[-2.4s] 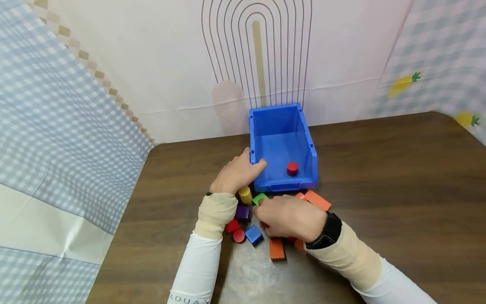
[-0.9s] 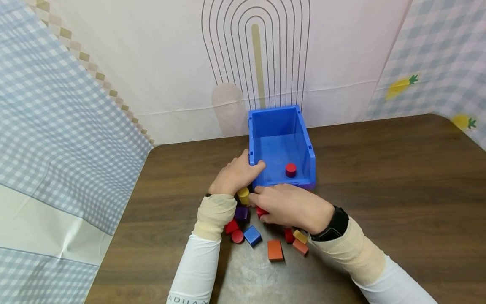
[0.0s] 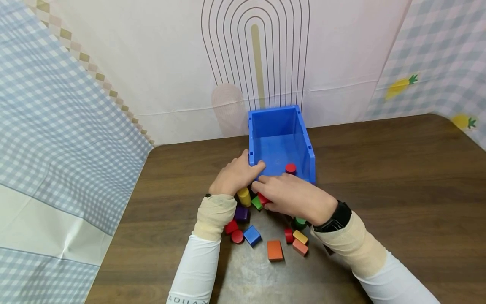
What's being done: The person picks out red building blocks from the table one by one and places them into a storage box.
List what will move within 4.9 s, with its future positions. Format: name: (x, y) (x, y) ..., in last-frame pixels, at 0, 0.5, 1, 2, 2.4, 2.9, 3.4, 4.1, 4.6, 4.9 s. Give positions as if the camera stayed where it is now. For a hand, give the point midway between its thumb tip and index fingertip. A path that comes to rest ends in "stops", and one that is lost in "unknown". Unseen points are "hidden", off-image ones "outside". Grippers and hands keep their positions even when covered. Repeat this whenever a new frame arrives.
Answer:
red cube block: (264, 199) (267, 189) (268, 183) (273, 174) stops
right hand: (264, 202) (265, 190) (265, 182) (272, 174) (274, 171) stops

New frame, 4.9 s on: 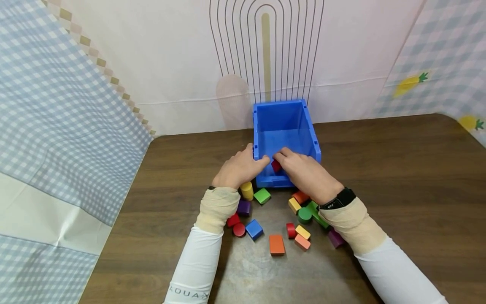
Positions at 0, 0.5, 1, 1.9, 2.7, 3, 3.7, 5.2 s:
right hand: (279, 164) (276, 164) (273, 162) (277, 164) (278, 164) (277, 164) (272, 164) (293, 144)

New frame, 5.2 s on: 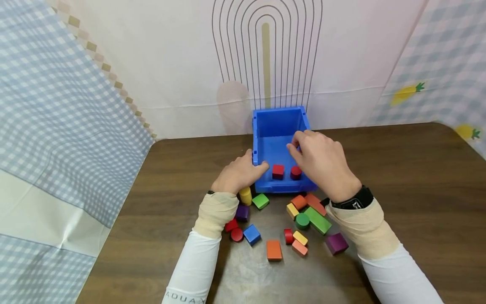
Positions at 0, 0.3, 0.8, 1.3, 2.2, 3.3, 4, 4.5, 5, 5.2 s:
left hand: (261, 158) (261, 158) (261, 158) (261, 158) (261, 159) (262, 164) (255, 177) (244, 168) (236, 182) (237, 191)
right hand: (293, 149) (301, 142) (308, 137) (308, 137) (312, 138) (308, 138) stops

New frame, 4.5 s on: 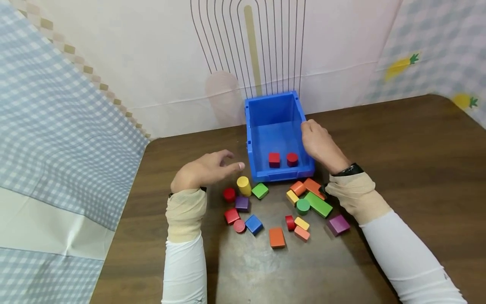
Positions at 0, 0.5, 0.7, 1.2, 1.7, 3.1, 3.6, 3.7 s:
red cylinder block: (229, 196) (229, 196) (229, 196) (229, 197) (229, 196) (225, 129) (235, 133) (237, 132)
left hand: (240, 162) (234, 176) (236, 185) (238, 193) (237, 194) (230, 128) (239, 134) (242, 133)

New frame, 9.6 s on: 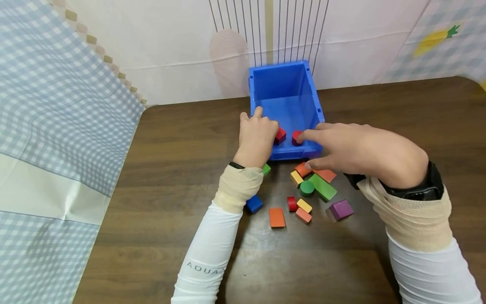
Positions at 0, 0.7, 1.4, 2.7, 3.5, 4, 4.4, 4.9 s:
left hand: (274, 133) (282, 127) (265, 98) (256, 100) stops
right hand: (303, 153) (304, 155) (298, 157) (295, 163) (282, 192) (294, 207) (300, 213) (292, 207)

